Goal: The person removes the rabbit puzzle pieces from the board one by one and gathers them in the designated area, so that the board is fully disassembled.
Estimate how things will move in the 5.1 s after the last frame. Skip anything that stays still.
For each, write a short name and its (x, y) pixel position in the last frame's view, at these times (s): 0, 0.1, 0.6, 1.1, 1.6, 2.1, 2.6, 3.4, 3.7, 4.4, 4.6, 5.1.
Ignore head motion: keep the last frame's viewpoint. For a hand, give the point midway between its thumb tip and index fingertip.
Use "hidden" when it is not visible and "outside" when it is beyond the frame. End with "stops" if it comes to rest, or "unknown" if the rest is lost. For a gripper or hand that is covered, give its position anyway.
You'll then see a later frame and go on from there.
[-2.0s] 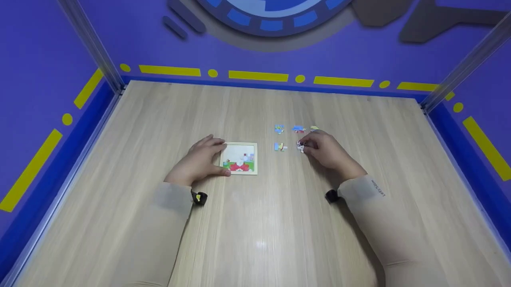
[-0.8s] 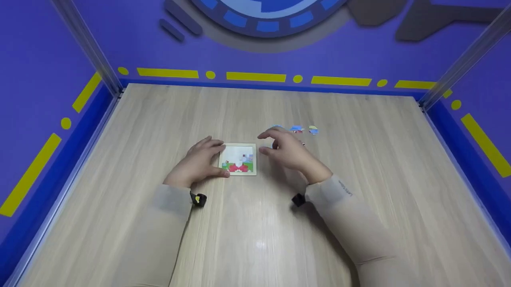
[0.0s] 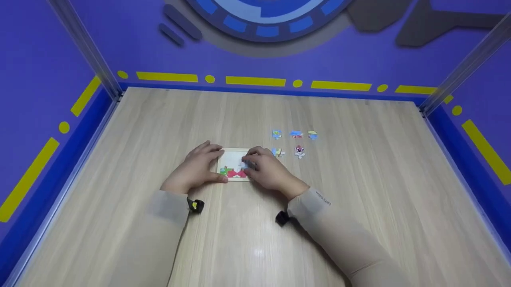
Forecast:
light blue and white puzzle piece: (244, 163) (245, 163) (244, 163) (245, 163) (246, 162) (257, 156) (288, 150) (313, 151) stops
right hand: (246, 168) (247, 168) (247, 168) (247, 167) (247, 165) (258, 160) (291, 152) (316, 152) (316, 155) (317, 155) (316, 155) (313, 147)

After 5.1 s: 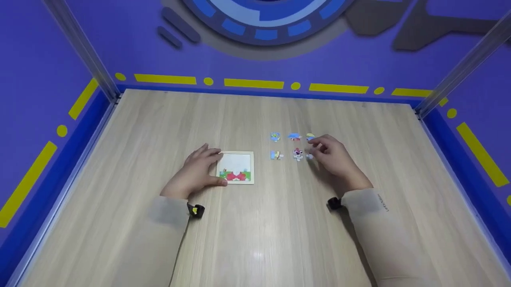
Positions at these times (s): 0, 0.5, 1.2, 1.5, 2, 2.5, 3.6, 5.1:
green corner puzzle piece: (224, 175) (224, 175) (224, 175) (224, 175) (224, 174) (224, 174) (224, 174) (265, 169)
right hand: (311, 149) (273, 145) (232, 161) (230, 166) (230, 175) (229, 175) (228, 174) (271, 169)

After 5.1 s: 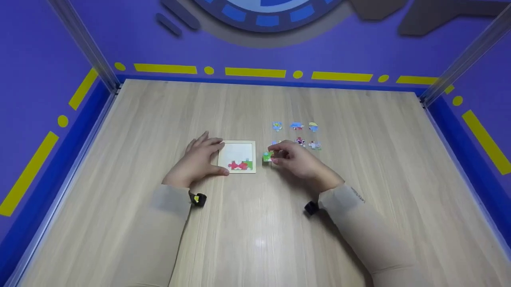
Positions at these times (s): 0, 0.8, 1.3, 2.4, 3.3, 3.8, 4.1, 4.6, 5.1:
green corner puzzle piece: (267, 158) (279, 161) (278, 162) hidden (279, 161) stops
red puzzle piece: (238, 166) (238, 166) (238, 166) (238, 166) (236, 166) (235, 166) (235, 166) (241, 161) (265, 160)
right hand: (273, 158) (283, 164) (283, 163) (243, 150) (239, 168) (239, 168) (238, 168) (244, 164) (267, 163)

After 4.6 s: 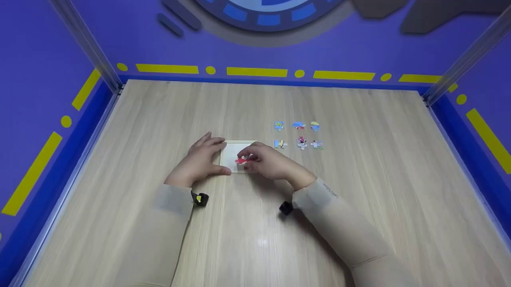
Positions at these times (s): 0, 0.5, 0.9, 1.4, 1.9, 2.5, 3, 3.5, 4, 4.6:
red puzzle piece: (243, 161) (267, 160) (291, 157) (301, 161) hidden hidden (302, 163) stops
right hand: (246, 164) (269, 162) (294, 159) (304, 163) (296, 163) (262, 167) (249, 169) stops

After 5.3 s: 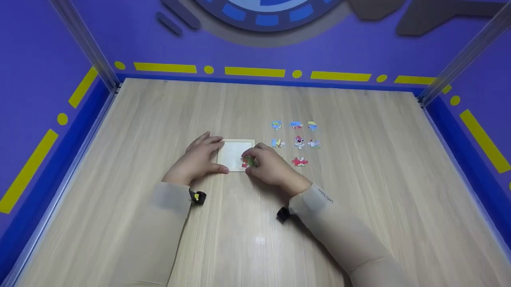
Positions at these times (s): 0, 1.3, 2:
green and red corner puzzle piece: (248, 162) (252, 158) (296, 157)
right hand: (248, 167) (253, 161) (296, 160)

